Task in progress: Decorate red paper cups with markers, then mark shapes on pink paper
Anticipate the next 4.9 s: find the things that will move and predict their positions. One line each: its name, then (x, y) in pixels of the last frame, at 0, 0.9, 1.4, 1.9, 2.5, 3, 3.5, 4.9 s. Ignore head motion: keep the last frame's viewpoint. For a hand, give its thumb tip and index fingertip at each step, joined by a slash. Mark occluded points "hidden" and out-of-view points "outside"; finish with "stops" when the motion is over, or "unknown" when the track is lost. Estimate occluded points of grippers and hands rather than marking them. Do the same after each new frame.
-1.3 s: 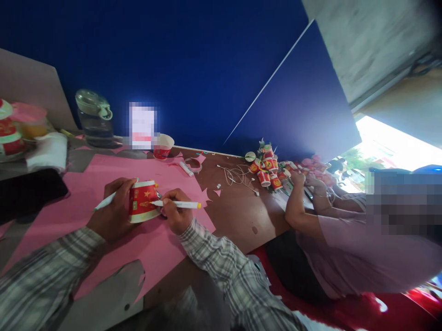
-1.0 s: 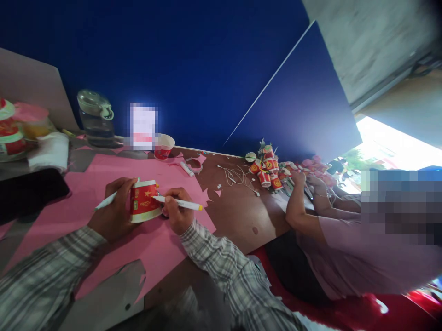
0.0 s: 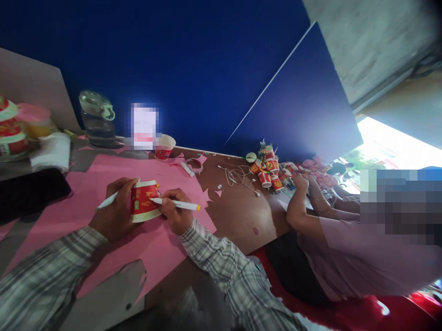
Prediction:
white marker with yellow end: (175, 203) (178, 201) (178, 200) (178, 200) (179, 201) (177, 201) (178, 199) (181, 196)
right hand: (164, 200)/(162, 198) (167, 196)/(165, 195) (167, 195)/(165, 194) (167, 196)/(166, 196) (168, 196)/(166, 195) (166, 196)/(164, 195) (168, 194)/(166, 193) (174, 194)/(173, 184)

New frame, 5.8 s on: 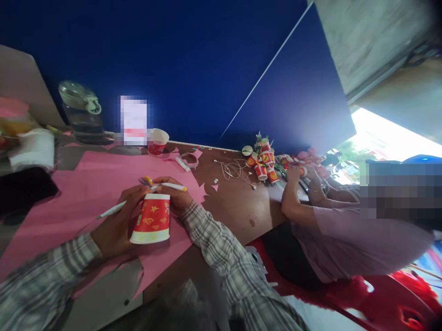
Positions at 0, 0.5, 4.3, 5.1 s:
red paper cup: (152, 219) (153, 221) hidden (138, 196)
white marker with yellow end: (171, 186) (170, 187) (194, 189) (194, 190)
white marker with green tip: (122, 205) (124, 205) (165, 186) (164, 188)
right hand: (157, 189)/(156, 182) (154, 194)/(154, 186) (181, 187)/(182, 180) (179, 188)/(180, 182)

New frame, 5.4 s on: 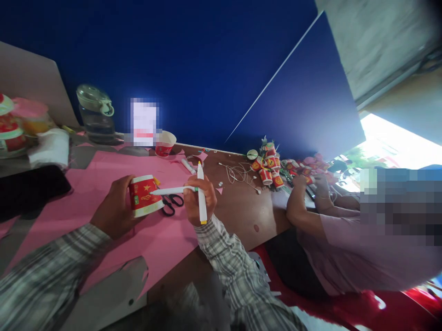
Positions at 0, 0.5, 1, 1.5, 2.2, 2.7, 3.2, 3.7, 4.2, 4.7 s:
red paper cup: (146, 196) (144, 196) (148, 198) (155, 214) (158, 217) (151, 205) (153, 209) (152, 203) (147, 198) (148, 199)
white marker with yellow end: (202, 193) (199, 193) (211, 187) (187, 181) (178, 185) (183, 188) (182, 184) (192, 183) (182, 199) (178, 199)
white marker with green tip: (172, 190) (171, 190) (181, 179) (158, 176) (138, 194) (126, 188) (131, 191) (126, 189) (120, 186) (121, 187)
left hand: (154, 209)/(139, 177) (153, 209)/(138, 176) (153, 214)/(143, 179) (155, 233)/(155, 188) (157, 236)/(159, 191) (156, 222)/(149, 181) (158, 231)/(153, 181) (156, 220)/(145, 179) (150, 211)/(137, 177) (151, 211)/(138, 178)
right hand: (186, 190)/(188, 184) (185, 189)/(188, 184) (197, 179)/(199, 174) (177, 179)/(180, 173) (165, 189)/(165, 180) (168, 189)/(166, 179) (167, 189)/(168, 178) (185, 178)/(182, 168) (170, 193)/(163, 192) (166, 194)/(162, 192)

